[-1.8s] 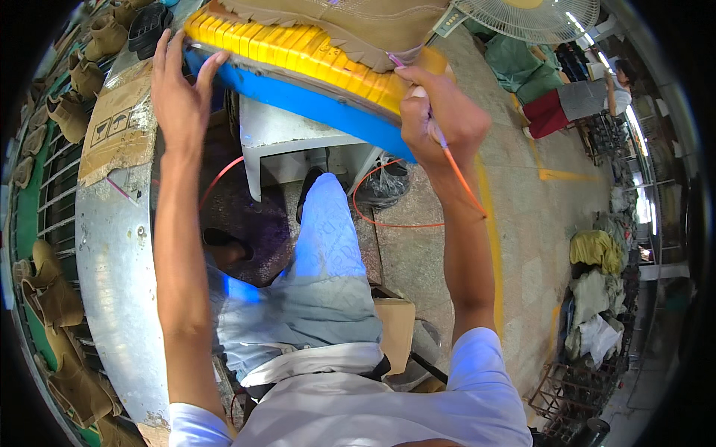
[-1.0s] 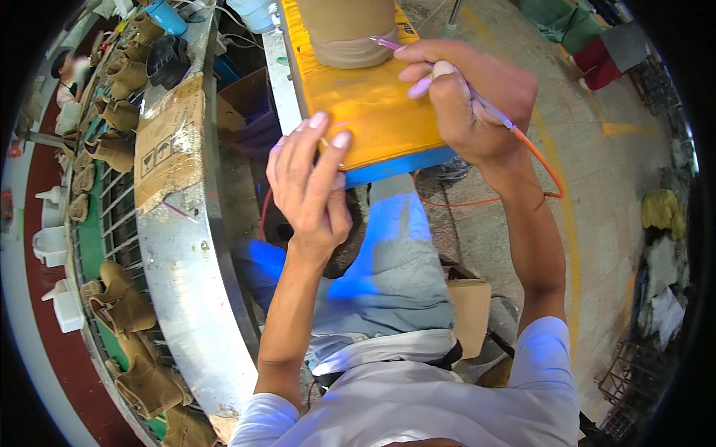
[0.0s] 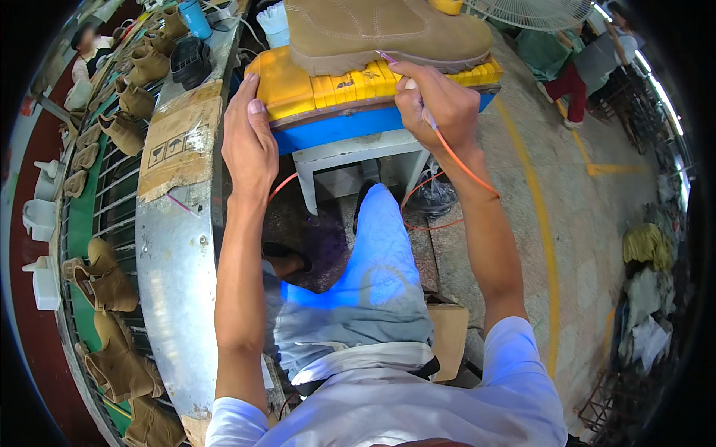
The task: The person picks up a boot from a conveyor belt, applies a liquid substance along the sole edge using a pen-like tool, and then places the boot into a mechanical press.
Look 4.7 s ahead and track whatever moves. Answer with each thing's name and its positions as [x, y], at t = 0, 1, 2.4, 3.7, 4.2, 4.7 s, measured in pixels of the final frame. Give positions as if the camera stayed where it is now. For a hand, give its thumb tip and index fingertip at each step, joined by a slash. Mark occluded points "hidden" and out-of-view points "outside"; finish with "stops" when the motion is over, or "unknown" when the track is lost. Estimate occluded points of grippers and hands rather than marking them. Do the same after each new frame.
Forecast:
purple marking pen with orange cord: [416, 98] [537, 157] hidden hidden [558, 402] [281, 379]
yellow and blue rotating press platform: [369, 98] [361, 101] [320, 137] stops
tan suede boot upper: [375, 25] [345, 30] [139, 219] hidden hidden [127, 232]
tan rubber sole: [386, 63] [378, 76] [351, 39] hidden [194, 287] [42, 309]
left hand: [256, 99]/[256, 77] [241, 60]/[258, 52] [63, 247]/[64, 216] [255, 226]/[241, 201] [119, 353]/[128, 327] [45, 358]/[52, 337]
right hand: [410, 86]/[398, 69] [520, 133]/[519, 118] [410, 78]/[434, 42] [287, 310]/[273, 253] outside/[462, 387] outside/[302, 358]

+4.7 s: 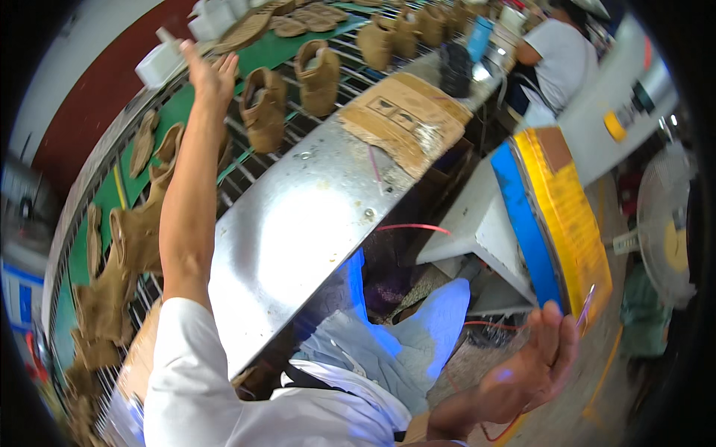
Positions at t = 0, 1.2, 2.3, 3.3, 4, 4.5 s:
purple marking pen with orange cord: [584, 311] hidden [305, 371] hidden hidden hidden
tan suede boot upper: hidden [155, 278] [155, 288] [401, 378] [407, 395] [399, 404]
tan rubber sole: hidden hidden [201, 325] [371, 375] [381, 385] [374, 403]
left hand: [188, 46]/[210, 52] [279, 301]/[249, 247] [177, 299]/[167, 280] [358, 347]/[405, 339] [395, 386]/[401, 363] [388, 391]/[394, 359]

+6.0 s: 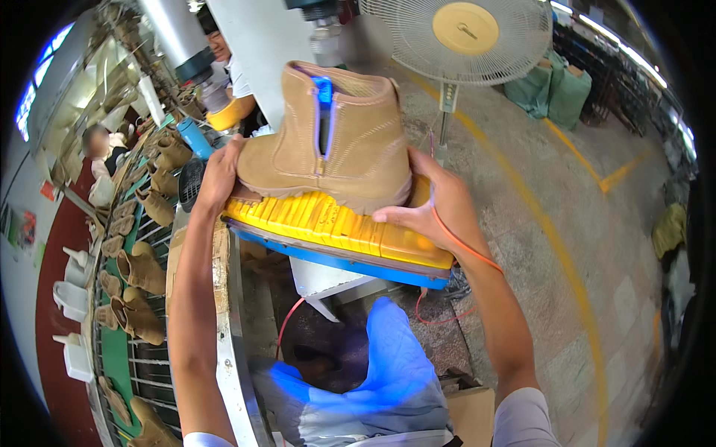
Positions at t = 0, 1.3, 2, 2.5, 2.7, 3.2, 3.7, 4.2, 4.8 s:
purple marking pen with orange cord: [432, 162] [430, 177] [446, 181] [458, 185] [458, 192] [459, 197] [458, 200] [450, 235] [455, 267]
yellow and blue rotating press platform: [336, 232] [336, 232] [336, 232] [333, 239] [339, 245] [345, 246] [347, 249] [365, 247] [363, 248]
tan suede boot upper: [333, 143] [337, 146] [336, 145] [350, 155] [351, 161] [350, 164] [351, 164] [334, 175] [322, 171]
tan rubber sole: [324, 197] [322, 200] [324, 198] [335, 201] [334, 204] [342, 213] [354, 220] [375, 242] [341, 242]
left hand: [238, 134]/[259, 144] [243, 130]/[259, 144] [239, 131]/[260, 143] [345, 232]/[344, 216] [358, 239]/[356, 221] [350, 235]/[357, 224] [341, 244]/[359, 230] [301, 255]/[309, 252] [276, 271]/[241, 234]
right hand: [378, 215]/[396, 149] [383, 210]/[396, 166] [407, 68]/[394, 98] [428, 185]/[426, 163] [419, 211]/[423, 181] [426, 224]/[425, 187] [426, 237]/[426, 194] [410, 261]/[424, 221] [456, 249]/[448, 249]

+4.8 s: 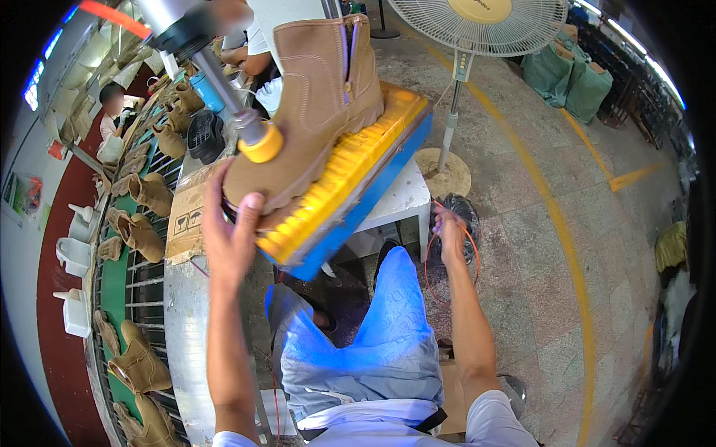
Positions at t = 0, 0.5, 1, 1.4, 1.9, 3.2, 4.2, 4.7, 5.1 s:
purple marking pen with orange cord: [439, 227] [458, 272] [421, 273] [449, 270] [456, 270] [317, 198] [405, 151] [441, 164] [441, 157]
yellow and blue rotating press platform: [341, 184] [362, 220] [368, 196] [367, 198] [369, 210] [332, 179] [342, 166] [335, 154] [349, 162]
tan suede boot upper: [308, 112] [331, 171] [378, 131] [367, 136] [363, 145] [311, 109] [330, 85] [360, 88] [356, 101]
tan rubber sole: [319, 173] [340, 222] [378, 183] [363, 191] [356, 207] [306, 153] [323, 132] [348, 131] [358, 145]
left hand: [259, 193]/[234, 162] [366, 272]/[372, 244] [474, 271]/[484, 239] [461, 274]/[467, 231] [431, 282]/[439, 251] [235, 210]/[220, 185] [298, 189]/[236, 141] [436, 231]/[427, 204] [396, 238]/[406, 219]
right hand: [441, 209]/[434, 209] [486, 312]/[463, 263] [409, 266]/[394, 240] [433, 277]/[441, 240] [452, 263]/[432, 235] [311, 186]/[295, 171] [407, 151]/[388, 134] [428, 158]/[414, 141] [424, 147]/[407, 140]

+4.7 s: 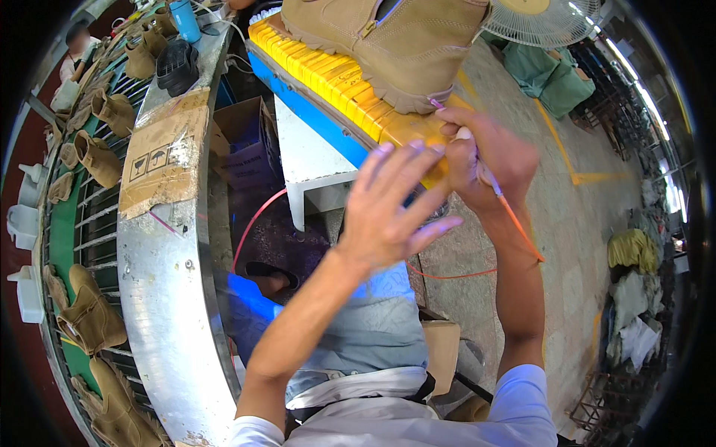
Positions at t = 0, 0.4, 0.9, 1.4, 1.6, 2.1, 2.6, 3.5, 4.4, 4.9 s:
purple marking pen with orange cord: [470, 145] [477, 140] [426, 145] [397, 115] [409, 108] [435, 118] [504, 133] hidden hidden hidden
yellow and blue rotating press platform: [341, 101] [357, 113] [322, 142] [362, 108] [363, 111] [363, 112] [356, 115] [335, 90] stops
tan suede boot upper: [397, 39] [378, 52] [317, 57] [345, 32] [343, 35] [337, 38] [338, 49] [389, 26] [120, 84] [99, 226]
tan rubber sole: [369, 80] [378, 99] [330, 104] [377, 74] [379, 74] [381, 79] [373, 91] [362, 61] [358, 41] [354, 46]
left hand: [441, 206]/[441, 179] [399, 206]/[417, 190] [247, 167]/[257, 157] [254, 113]/[241, 91] [241, 105]/[237, 86] [236, 102]/[238, 85] [221, 75]/[241, 66] outside [39, 118]/[66, 111] [67, 213]/[69, 207]
right hand: [456, 134]/[450, 114] [460, 125]/[447, 112] [407, 131]/[400, 115] [394, 101]/[381, 79] [408, 99]/[393, 76] [439, 115]/[429, 90] [499, 132]/[493, 111] [401, 76]/[418, 38] [417, 77]/[433, 48] [423, 87]/[439, 50]

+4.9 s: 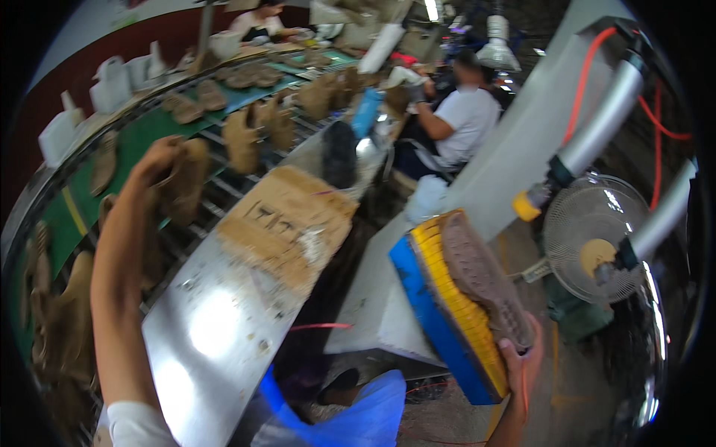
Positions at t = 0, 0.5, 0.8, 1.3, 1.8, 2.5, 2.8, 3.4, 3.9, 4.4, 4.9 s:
tan suede boot upper: [182, 181] [214, 167] [214, 167] [214, 167] [214, 167] [214, 167] hidden hidden hidden hidden hidden
tan rubber sole: [484, 282] [389, 357] [186, 151] hidden hidden hidden hidden hidden hidden hidden hidden
tan suede boot upper: [65, 318] [65, 318] [65, 318] [65, 318] [84, 319] [246, 436] [412, 403] [407, 439] [410, 442] [404, 446] [420, 446]
tan rubber sole: hidden [108, 340] [108, 340] [125, 343] [145, 346] [201, 431] [338, 394] [366, 431] [367, 432] [366, 439] hidden
left hand: [183, 149]/[189, 149] [328, 293]/[356, 311] [116, 144]/[162, 139] [91, 348]/[66, 343] [101, 326]/[88, 310] [179, 429]/[199, 391] [327, 404]/[367, 372] [365, 416]/[395, 413] [393, 431]/[390, 415] [397, 436]/[389, 412] [402, 421]/[399, 403]
right hand: [504, 340]/[526, 314] [457, 408]/[482, 337] [461, 361]/[467, 323] [407, 355]/[382, 329] [233, 387]/[219, 347] outside/[296, 422] outside/[457, 430] outside outside outside outside

